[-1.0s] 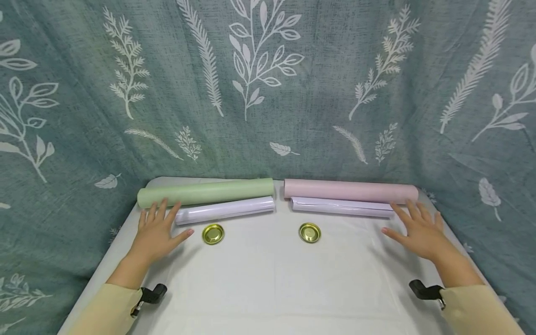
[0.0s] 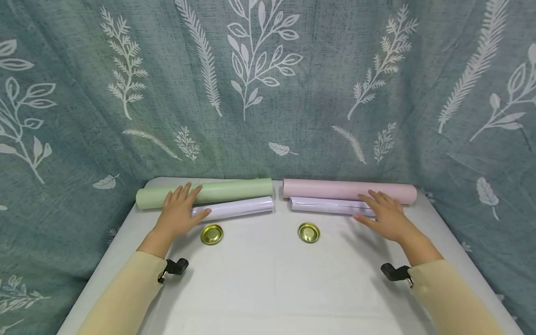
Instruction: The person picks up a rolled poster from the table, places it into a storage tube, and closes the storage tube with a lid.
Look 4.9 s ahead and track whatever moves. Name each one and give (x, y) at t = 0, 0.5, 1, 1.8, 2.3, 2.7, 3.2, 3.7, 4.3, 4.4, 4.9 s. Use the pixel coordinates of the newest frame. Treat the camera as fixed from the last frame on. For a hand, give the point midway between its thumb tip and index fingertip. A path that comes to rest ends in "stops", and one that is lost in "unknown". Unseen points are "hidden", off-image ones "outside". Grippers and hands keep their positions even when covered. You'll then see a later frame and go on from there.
green storage tube: (205, 192) (205, 192) (205, 192) (205, 192) (205, 193) (202, 194) (195, 192) (193, 197) (188, 200) stops
left hand: (214, 196) (220, 189) (223, 184) (225, 184) (227, 188) (224, 189) (218, 187) (216, 192) unknown
right hand: (359, 204) (350, 201) (340, 200) (335, 201) (336, 203) (337, 203) (338, 203) (339, 205) (342, 210) (343, 210) (347, 207)

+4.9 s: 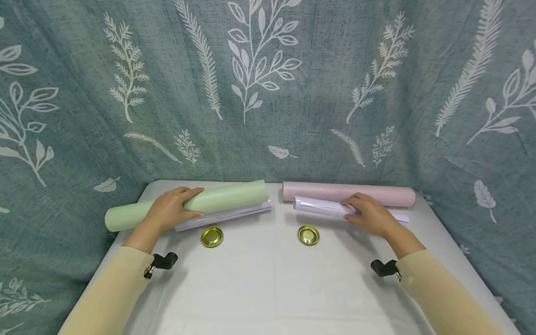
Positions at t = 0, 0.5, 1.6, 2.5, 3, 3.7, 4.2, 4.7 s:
green storage tube: (188, 205) (191, 208) (205, 221) (210, 226) stops
rolled white poster: (350, 211) (349, 204) (332, 211) (319, 215) (313, 217) stops
left hand: (211, 201) (214, 205) (226, 220) (232, 223) stops
right hand: (346, 209) (347, 203) (325, 212) (312, 218) (306, 218) (326, 207) (350, 206) (355, 210)

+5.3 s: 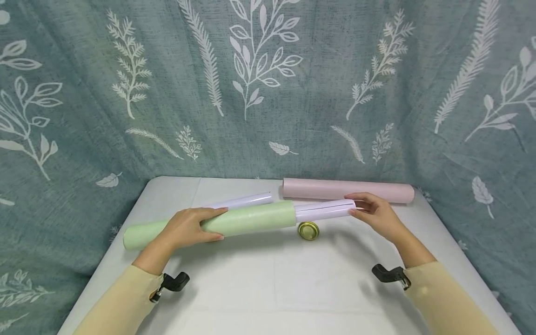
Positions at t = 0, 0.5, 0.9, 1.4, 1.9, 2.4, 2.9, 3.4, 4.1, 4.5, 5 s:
right hand: (351, 203) (343, 204) (337, 205) (323, 208) (314, 206) (306, 208) (303, 211) (313, 207) (313, 222) (310, 225) (307, 227)

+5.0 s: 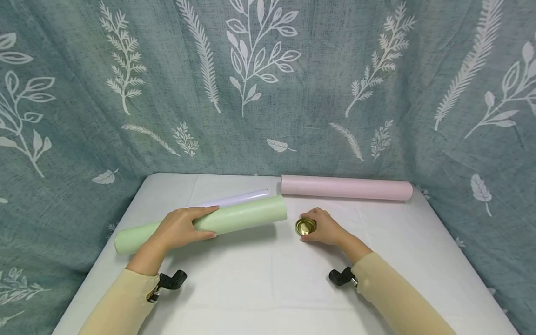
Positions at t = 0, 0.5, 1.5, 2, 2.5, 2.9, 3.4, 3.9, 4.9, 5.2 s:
green storage tube: (203, 223) (203, 223) (207, 224) (210, 224) (213, 226) (214, 226) (216, 227) (218, 229) stops
gold metal lid: (306, 226) (311, 222) (314, 210) (306, 209) (301, 211) (300, 212) (301, 214) stops
left hand: (225, 219) (226, 219) (230, 221) (232, 222) (234, 222) (236, 223) (237, 224) (240, 226) (244, 225) (245, 225)
right hand: (305, 225) (310, 220) (316, 208) (309, 208) (305, 209) stops

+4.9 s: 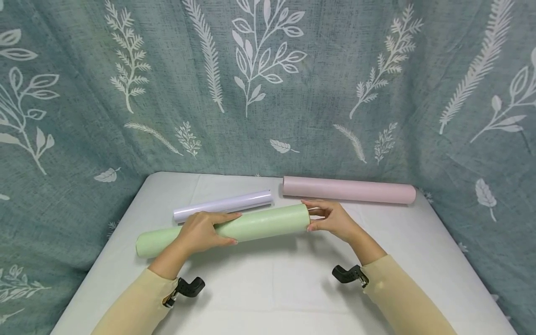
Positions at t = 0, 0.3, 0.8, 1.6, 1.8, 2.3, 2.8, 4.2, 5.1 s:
green storage tube: (224, 230) (223, 229) (222, 226) (213, 212) (210, 208) (203, 196) (197, 193) stops
gold metal lid: (308, 217) (308, 216) (306, 210) (296, 195) hidden hidden hidden hidden hidden
left hand: (247, 226) (247, 226) (245, 223) (236, 208) (234, 204) (226, 191) (223, 186) (221, 187) (223, 193)
right hand: (308, 213) (308, 213) (307, 208) (322, 197) (327, 194) (339, 188) (342, 187) (347, 182) (342, 187)

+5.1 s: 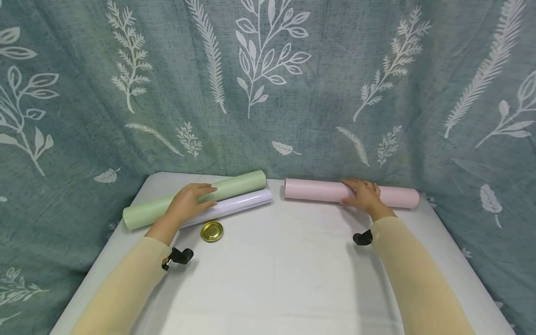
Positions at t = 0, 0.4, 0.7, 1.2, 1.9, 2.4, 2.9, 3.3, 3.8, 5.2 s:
pink storage tube: (351, 193) (351, 193) (351, 193) (352, 196) (355, 201) (355, 205) (352, 208) (351, 214) (350, 218) (342, 223)
left hand: (225, 195) (228, 206) (227, 207) (227, 209) (227, 211) (221, 210) (213, 211) (212, 211) (217, 216) (231, 213)
right hand: (345, 189) (344, 190) (345, 190) (345, 193) (345, 197) (345, 201) (343, 205) (343, 210) (342, 215) (334, 220)

